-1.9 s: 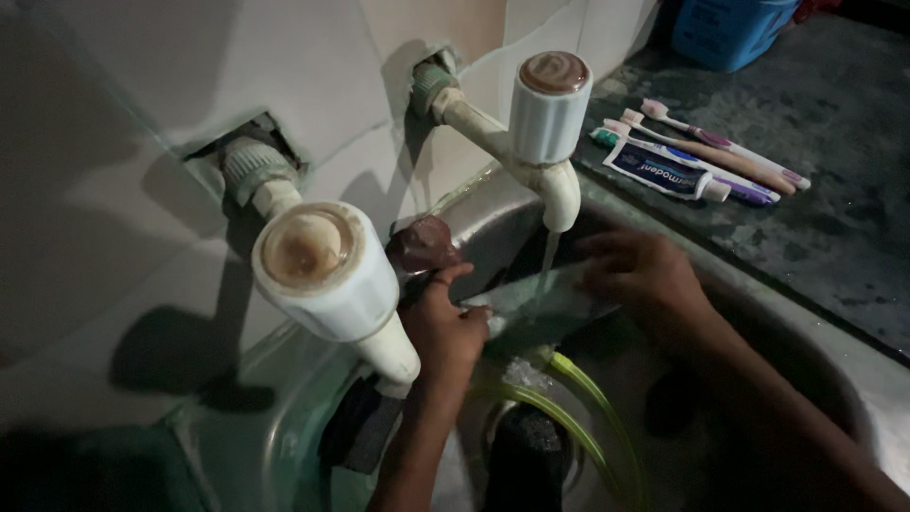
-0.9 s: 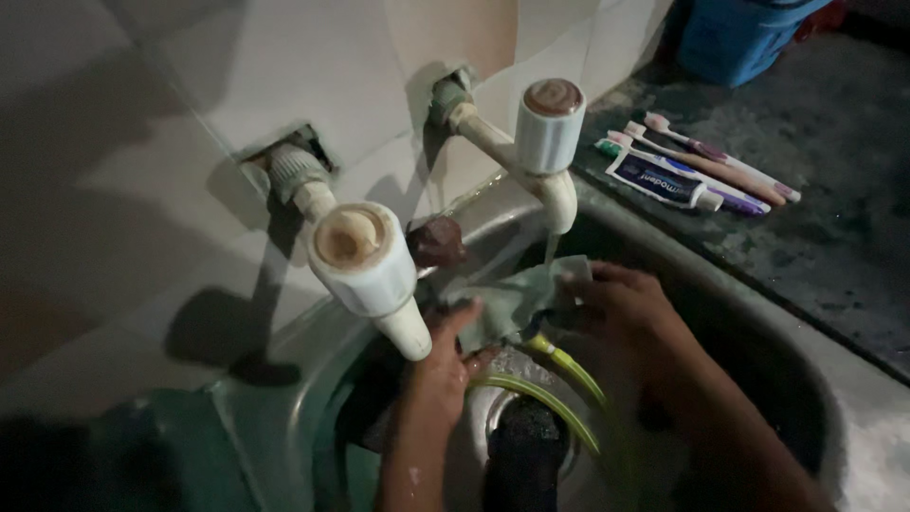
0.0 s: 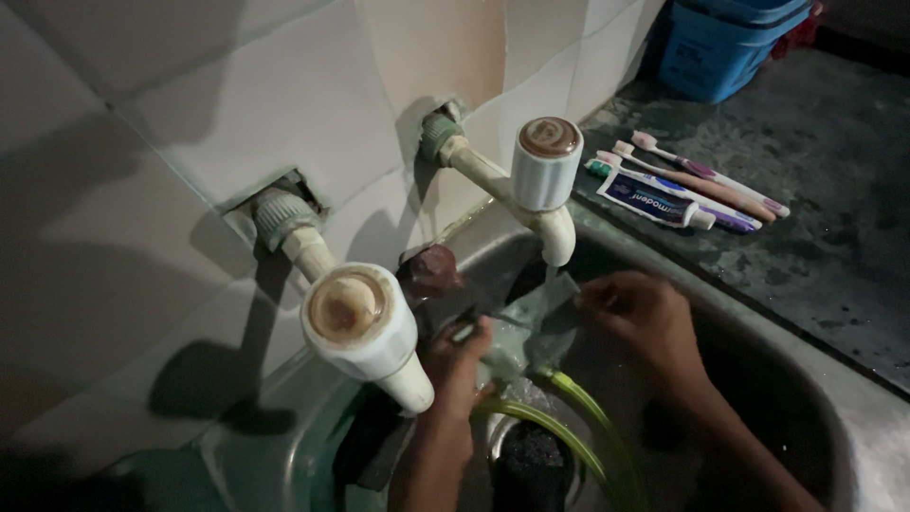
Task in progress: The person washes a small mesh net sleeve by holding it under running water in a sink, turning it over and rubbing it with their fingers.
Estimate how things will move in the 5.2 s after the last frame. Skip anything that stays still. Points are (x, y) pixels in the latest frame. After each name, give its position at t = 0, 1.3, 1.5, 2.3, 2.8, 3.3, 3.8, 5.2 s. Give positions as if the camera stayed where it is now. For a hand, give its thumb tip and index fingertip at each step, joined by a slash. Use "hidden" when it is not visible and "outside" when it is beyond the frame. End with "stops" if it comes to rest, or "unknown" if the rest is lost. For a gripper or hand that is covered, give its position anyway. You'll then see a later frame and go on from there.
small pale green mesh sleeve: (529, 327) (524, 335) (517, 335) (529, 336) (532, 326) (531, 322) (536, 306) (551, 341)
left hand: (488, 323)/(484, 324) (474, 318)/(494, 324) (486, 325)/(505, 322) (515, 331)/(498, 298) (513, 313)/(506, 305) (510, 309)/(504, 305) (515, 328)/(509, 288) (528, 370)/(528, 359)
right hand: (587, 307)/(580, 288) (596, 306)/(586, 304) (598, 332)/(589, 312) (558, 313)/(549, 307) (551, 314)/(554, 304) (543, 313)/(554, 311) (559, 311)/(558, 287) (565, 300)/(561, 279)

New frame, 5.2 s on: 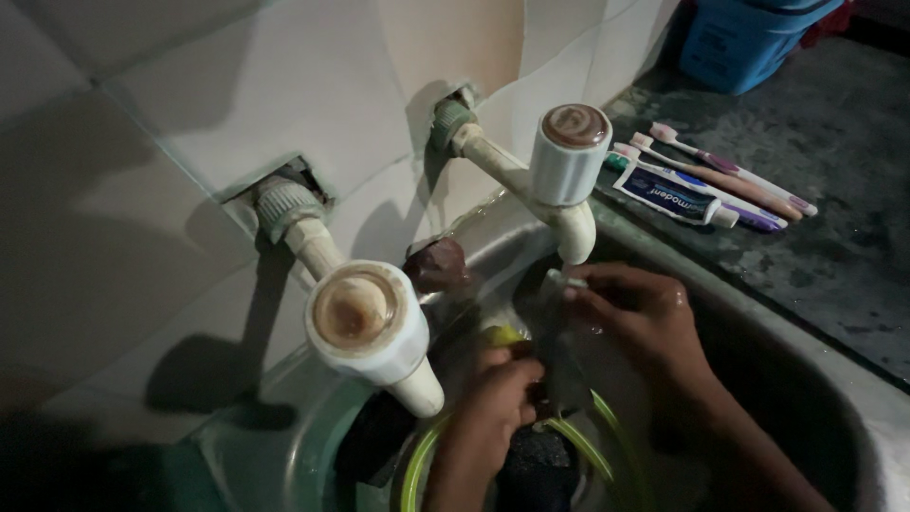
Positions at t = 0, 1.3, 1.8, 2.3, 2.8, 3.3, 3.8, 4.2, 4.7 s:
small pale green mesh sleeve: (560, 338) (558, 325) (561, 333) (563, 332) (560, 311) (559, 343) (571, 358) (568, 323) (563, 314)
left hand: (535, 367)/(535, 356) (545, 329)/(571, 340) (569, 340)/(571, 368) (570, 391)/(552, 373) (553, 332)/(578, 335) (568, 374)/(570, 399) (556, 321)/(577, 370) (548, 320)/(570, 362) (566, 337)/(577, 344)
right hand: (577, 298)/(573, 275) (573, 279)/(536, 299) (569, 316)/(569, 316) (555, 327)/(573, 324) (598, 279)/(548, 281) (547, 329)/(561, 329) (565, 307)/(556, 308) (589, 288)/(554, 282) (584, 294)/(566, 310)

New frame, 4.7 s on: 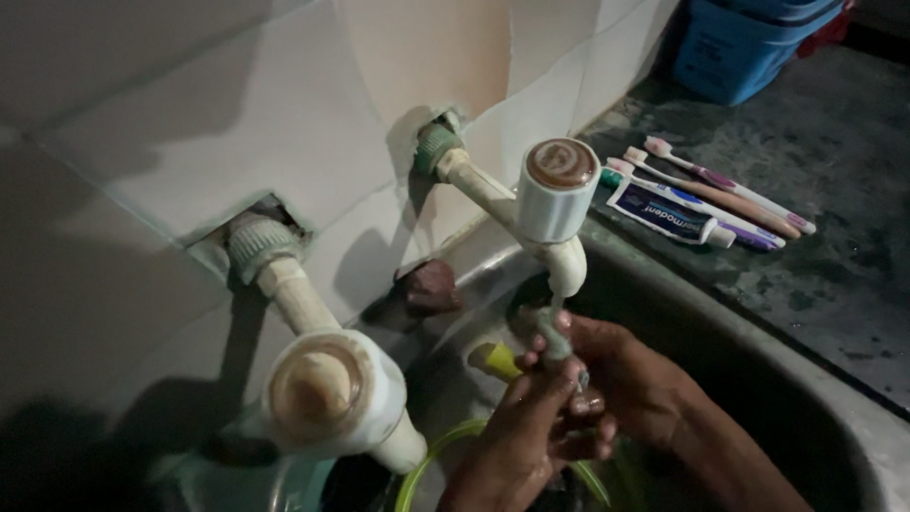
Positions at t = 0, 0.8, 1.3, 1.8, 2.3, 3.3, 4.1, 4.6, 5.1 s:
small pale green mesh sleeve: (557, 346) (577, 336) (557, 350) (564, 350) (546, 344) (531, 352) (523, 328) (544, 341) (553, 346)
left hand: (560, 373)/(571, 378) (585, 379)/(587, 379) (565, 358)/(580, 365) (579, 362)/(584, 378) (560, 364)/(543, 355) (506, 340)/(508, 338) (518, 339)/(473, 277) (531, 352)/(521, 287) (537, 348)/(541, 293)
right hand: (578, 324)/(561, 339) (575, 318)/(568, 309) (575, 321)/(536, 313) (579, 328)/(542, 364) (556, 326)/(527, 315) (540, 365)/(541, 325) (535, 369)/(549, 348) (540, 362)/(537, 317) (539, 356)/(518, 335)

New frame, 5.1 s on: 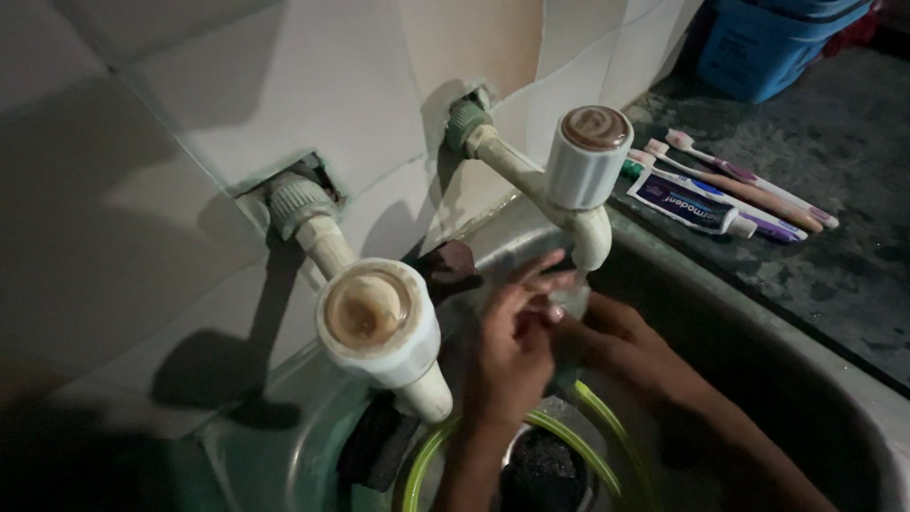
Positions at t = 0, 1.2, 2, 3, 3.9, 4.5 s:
small pale green mesh sleeve: (569, 313) (566, 293) (587, 320) (549, 316) (531, 336) hidden
left hand: (553, 314)/(559, 260) (560, 338)/(552, 349) (588, 374)/(583, 350) (522, 296)/(538, 281) (496, 279)/(536, 330) (500, 298)/(522, 332)
right hand: (556, 321)/(533, 304) (568, 302)/(548, 296) (634, 267)/(590, 291) (542, 328)/(534, 295) (535, 351)/(529, 314) (529, 358)/(518, 321)

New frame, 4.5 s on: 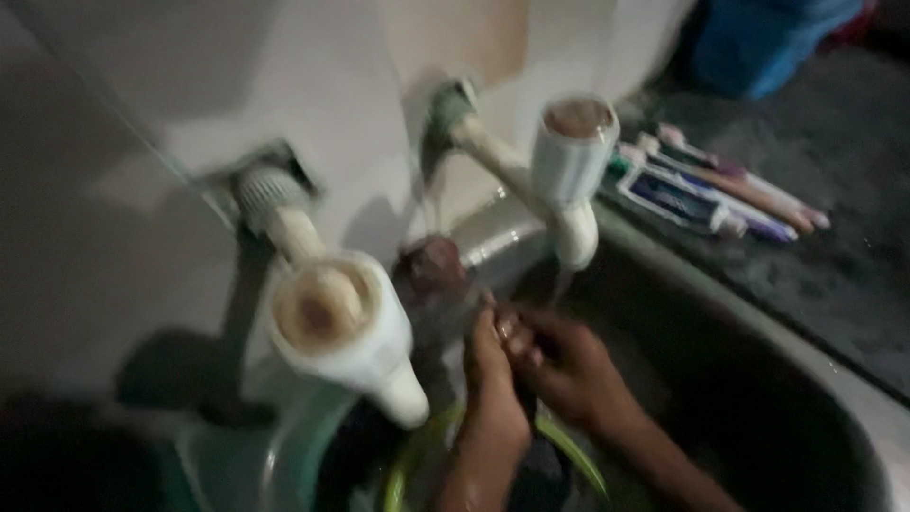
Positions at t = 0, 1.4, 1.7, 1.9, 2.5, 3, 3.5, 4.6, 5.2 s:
small pale green mesh sleeve: hidden (557, 292) (539, 305) (547, 335) hidden hidden hidden hidden hidden
left hand: (482, 291)/(504, 325) (573, 288)/(572, 274) (545, 304)/(544, 277) (530, 295)/(557, 289) (519, 327)/(537, 300) (549, 307)/(566, 272) (551, 305)/(566, 299) (569, 292)/(534, 261) (518, 296)/(547, 287)
right hand: (510, 351)/(499, 314) (588, 273)/(563, 263) (555, 285)/(536, 265) (541, 272)/(517, 294) (543, 293)/(548, 318) (562, 290)/(571, 253) (553, 298)/(538, 308) (543, 310)/(546, 281) (536, 304)/(525, 289)

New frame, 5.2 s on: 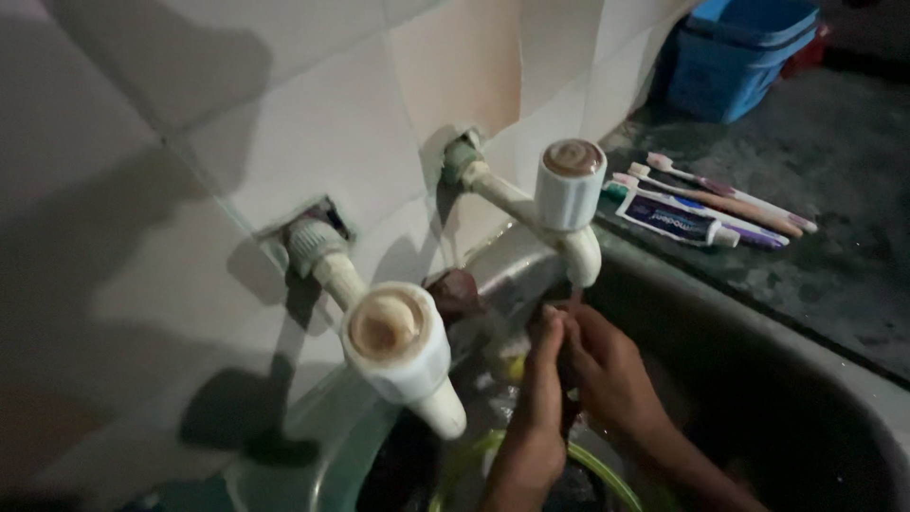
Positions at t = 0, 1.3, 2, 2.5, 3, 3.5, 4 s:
small pale green mesh sleeve: hidden hidden (557, 296) (586, 293) (568, 332) (575, 312) (540, 363)
left hand: (544, 318)/(569, 308) (543, 317)/(583, 317) (538, 319)/(523, 292) (560, 330)/(557, 327) (577, 381)/(568, 364) (550, 318)/(533, 319) (526, 311)/(517, 309)
right hand: (561, 324)/(548, 311) (596, 303)/(573, 336) (570, 305)/(577, 274) (610, 287)/(603, 256) (582, 310)/(578, 304) (607, 294)/(584, 292) (579, 330)/(562, 323)

